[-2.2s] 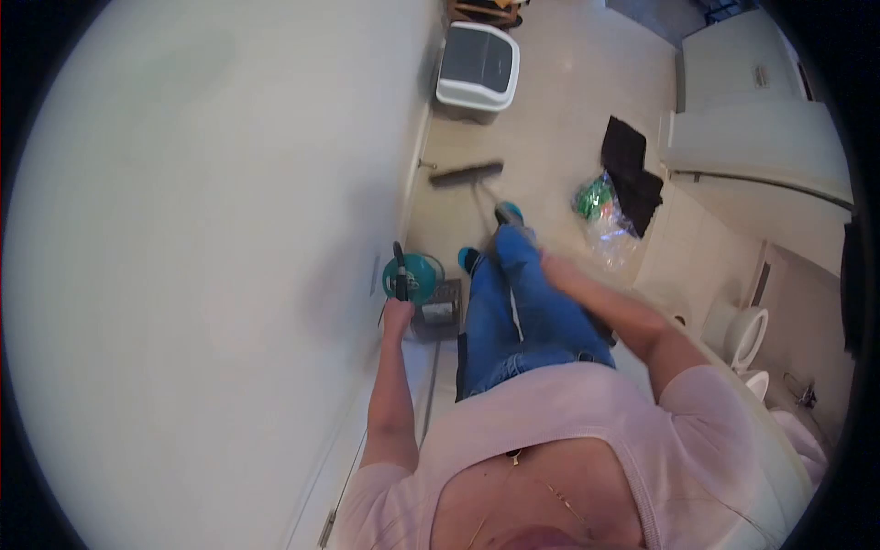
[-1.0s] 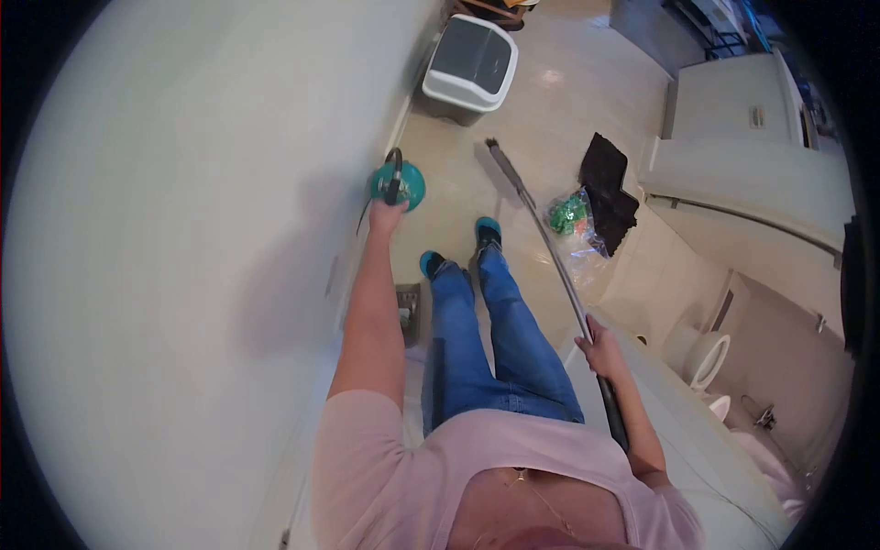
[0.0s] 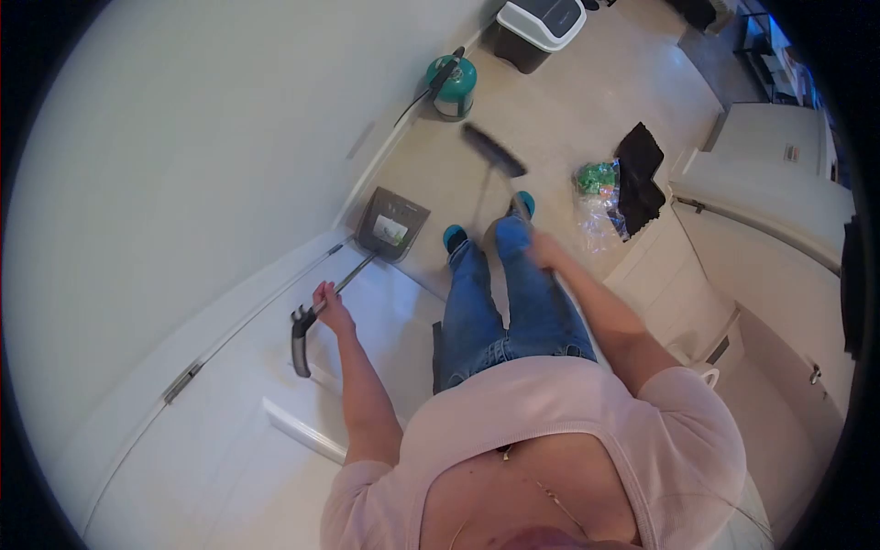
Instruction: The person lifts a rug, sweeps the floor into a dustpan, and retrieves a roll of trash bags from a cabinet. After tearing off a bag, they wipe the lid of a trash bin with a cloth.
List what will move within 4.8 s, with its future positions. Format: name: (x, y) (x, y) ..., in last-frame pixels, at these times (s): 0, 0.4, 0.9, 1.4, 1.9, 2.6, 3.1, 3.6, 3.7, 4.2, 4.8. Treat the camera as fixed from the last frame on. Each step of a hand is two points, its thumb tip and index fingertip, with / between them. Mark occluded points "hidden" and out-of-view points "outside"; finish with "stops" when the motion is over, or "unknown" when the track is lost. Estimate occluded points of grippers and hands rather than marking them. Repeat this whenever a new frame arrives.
gray broom with metal handle: (496, 154) (428, 186) (425, 220) (493, 210) (650, 228) (694, 103) (697, 116) (666, 268) (632, 295) (612, 316) (610, 266)
gray long-handled dustpan: (390, 228) (385, 233) (389, 233) (417, 215) (457, 208) (543, 128) (539, 126) (538, 127) (536, 128) (559, 131) (575, 121)
clear plastic bag with green contents: (598, 194) (598, 194) (598, 194) (598, 194) (598, 194) (598, 194) (598, 194) (594, 226) (570, 227) (529, 255) (529, 255)
left hand: (327, 287)/(324, 284) (324, 275)/(323, 271) (327, 274)/(325, 268) (356, 237)/(353, 229) (402, 248)/(400, 240) (577, 82)/(566, 92) (573, 93)/(553, 95) (554, 72)/(531, 81) (553, 71)/(533, 79) (603, 65)/(582, 71) (634, 58)/(612, 58)
right hand: (527, 252)/(534, 240) (504, 263)/(506, 250) (498, 293)/(503, 292) (510, 289)/(515, 291) (627, 338)/(632, 328) (672, 182)/(676, 175) (704, 261)/(704, 238) (592, 391)/(610, 372) (552, 421)/(574, 400) (535, 427)/(543, 419) (505, 337)/(523, 343)

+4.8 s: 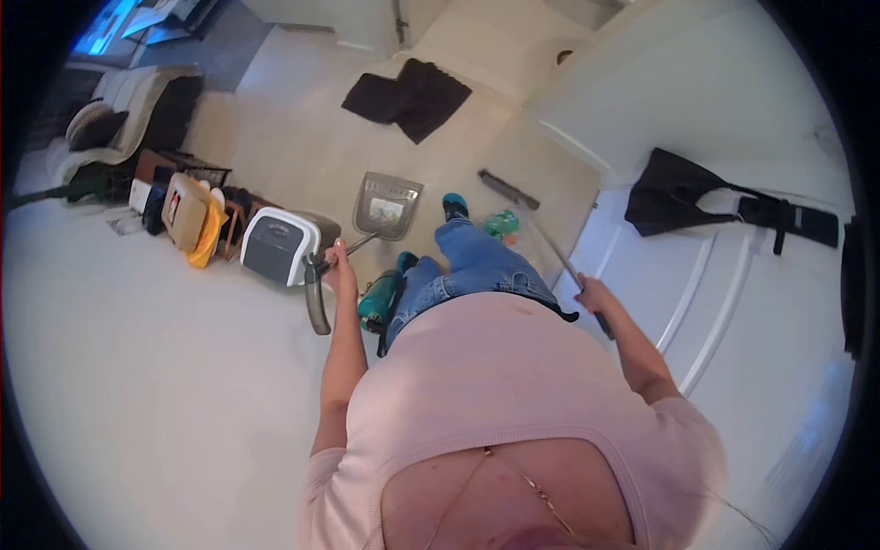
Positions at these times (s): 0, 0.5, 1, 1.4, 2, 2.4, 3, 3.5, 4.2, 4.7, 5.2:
gray broom with metal handle: (514, 195) (532, 232) (544, 107) (510, 32) outside outside outside outside outside outside outside
gray long-handled dustpan: (386, 208) (383, 216) (426, 174) (437, 113) (452, 1) outside outside outside outside stops
left hand: (338, 243)/(346, 254) (336, 241)/(343, 248) (373, 219)/(380, 226) (360, 190)/(366, 198) (384, 14)/(390, 25) outside outside outside outside stops
right hand: (575, 299)/(581, 273) (577, 342)/(584, 334) (590, 185)/(595, 187) (564, 99)/(569, 104) (505, 6)/(509, 10) (549, 9)/(550, 13) (557, 2)/(559, 11) outside outside outside outside

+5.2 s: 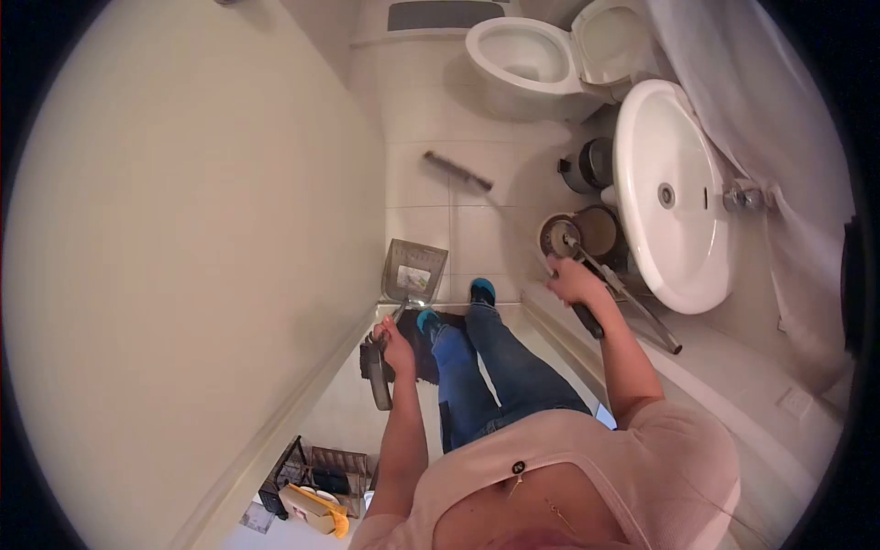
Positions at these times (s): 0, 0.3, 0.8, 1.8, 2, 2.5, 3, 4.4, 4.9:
gray broom with metal handle: (463, 175) (509, 156) (467, 156) (411, 201) (418, 252) (480, 191) (431, 313) (456, 155) (397, 347)
gray long-handled dustpan: (414, 274) (413, 275) (412, 277) (410, 287) (411, 286) (416, 288) (415, 297) (408, 279) (412, 285)
left hand: (387, 318)/(393, 332) (385, 315)/(390, 323) (386, 316)/(381, 320) (374, 312)/(380, 323) (377, 305)/(379, 315) (397, 319)/(395, 322) (381, 345)/(385, 349) (385, 319)/(384, 327) (385, 336)/(381, 328)
right hand: (550, 277)/(555, 273) (541, 242)/(545, 238) (544, 242)/(550, 238) (501, 268)/(498, 257) (542, 253)/(526, 246) (547, 269)/(545, 257) (528, 377)/(538, 370) (516, 221)/(526, 214) (520, 398)/(510, 367)

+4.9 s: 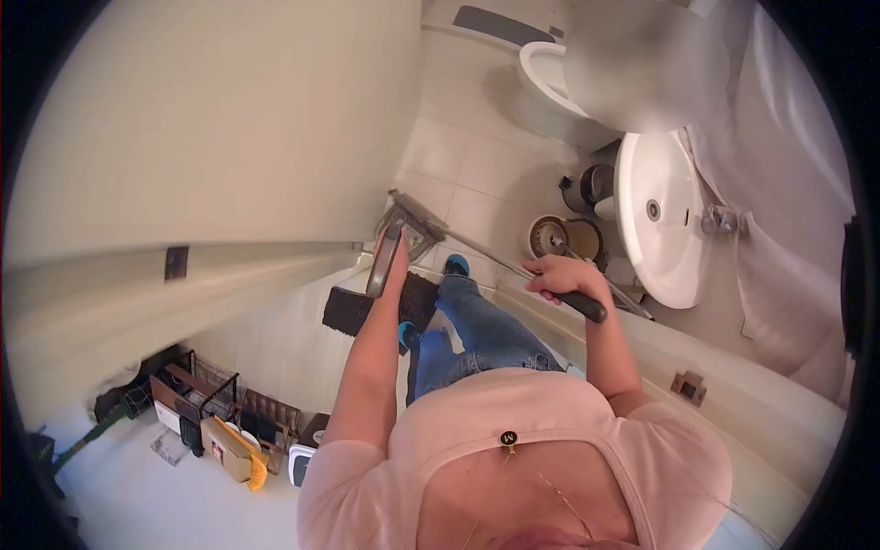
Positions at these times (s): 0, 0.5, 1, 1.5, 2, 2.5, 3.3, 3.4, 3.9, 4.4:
gray broom with metal handle: (428, 220) (395, 341) (359, 492) (429, 538) outside outside outside outside outside outside
gray long-handled dustpan: (411, 232) (408, 248) (369, 372) (411, 437) (440, 442) (439, 429) stops
left hand: (402, 230)/(396, 227) (364, 354)/(368, 353) (385, 479)/(392, 477) (430, 520)/(435, 512) (463, 526)/(464, 524) (454, 507)/(456, 493) (435, 537)/(426, 535) (421, 542)/(412, 542) outside outside
right hand: (532, 289)/(522, 269) (562, 440)/(560, 400) (533, 495)/(507, 471) (530, 528)/(510, 512) (547, 549)/(533, 538) outside (460, 528)/(457, 524) (438, 540)/(434, 537) (363, 516)/(360, 505) (390, 520)/(386, 511)

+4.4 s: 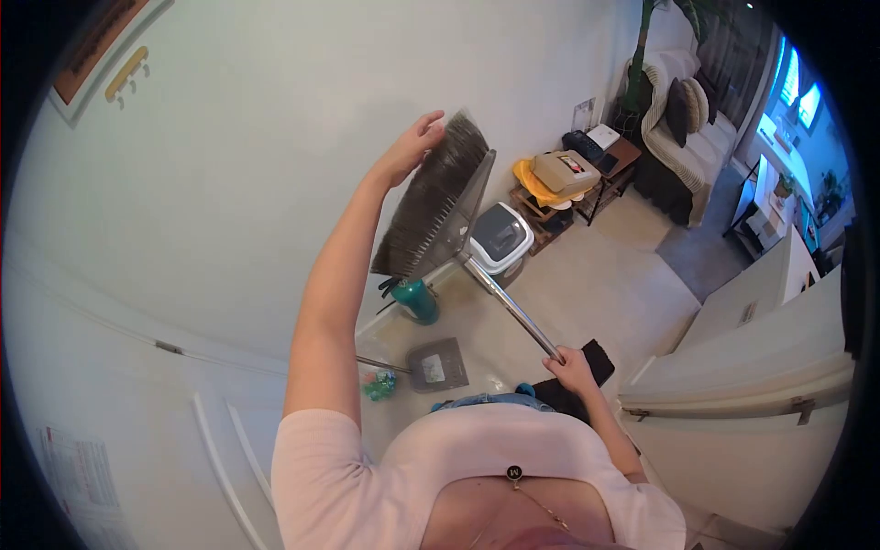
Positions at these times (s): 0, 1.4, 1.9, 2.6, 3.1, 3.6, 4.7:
gray broom with metal handle: (451, 220) (445, 223) (467, 237) (465, 239) (464, 244) (485, 231) (519, 225)
left hand: (441, 124)/(443, 120) (387, 122)/(399, 138) (439, 172)/(447, 174) (388, 148)/(397, 163) (423, 149)/(428, 154) (434, 189)/(433, 199) (447, 207)/(447, 209)
right hand: (547, 362)/(560, 368) (533, 350)/(544, 355) (544, 356)/(558, 364) (553, 362)/(566, 372) (552, 362)/(567, 374) (558, 359)/(570, 371) (568, 355)/(580, 369)

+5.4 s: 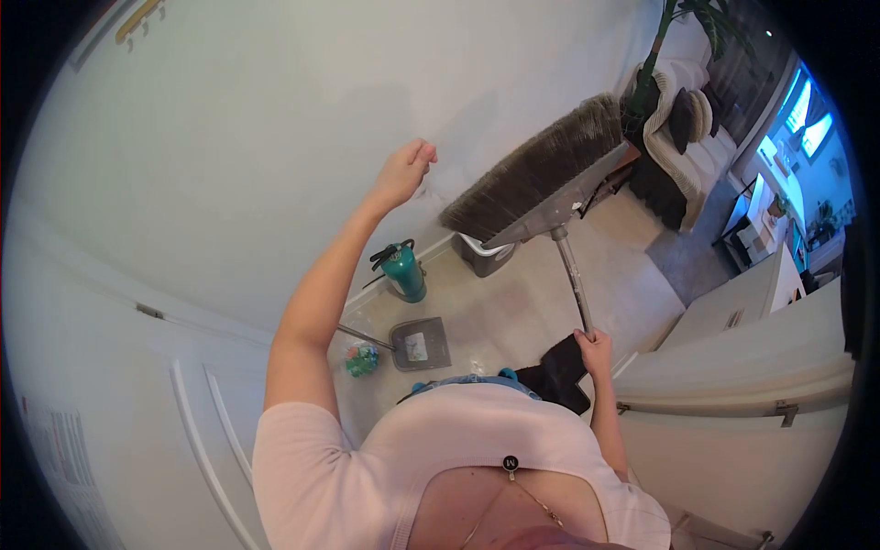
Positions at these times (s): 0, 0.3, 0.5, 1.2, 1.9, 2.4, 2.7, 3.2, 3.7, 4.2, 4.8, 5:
gray broom with metal handle: (547, 190) (550, 187) (558, 184) (566, 182) (556, 193) (510, 240) (484, 284) (491, 305) (488, 306) (480, 301) (497, 314) (479, 300)
gray long-handled dustpan: (419, 345) (419, 345) (419, 345) (419, 345) (419, 345) (419, 345) (419, 345) (419, 345) (419, 345) (414, 326) (404, 351) (393, 368)
left hand: (439, 152)/(437, 165) (444, 167)/(438, 184) (433, 164)/(432, 181) (448, 176)/(452, 186) (379, 205)/(383, 217) (402, 295)/(405, 305) (409, 317)/(408, 324) (430, 345)/(421, 342) (424, 342)/(422, 343) (369, 320)/(361, 325) (298, 415)/(310, 418) (298, 438)/(311, 440)
right hand: (577, 331)/(588, 347) (578, 329)/(591, 345) (581, 329)/(592, 345) (586, 326)/(597, 344) (590, 322)/(600, 337) (568, 324)/(580, 333) (545, 341)/(556, 346) (541, 352)/(551, 353) (540, 348)/(552, 350) (543, 350)/(551, 354) (571, 352)/(580, 350) (555, 339)/(566, 338)

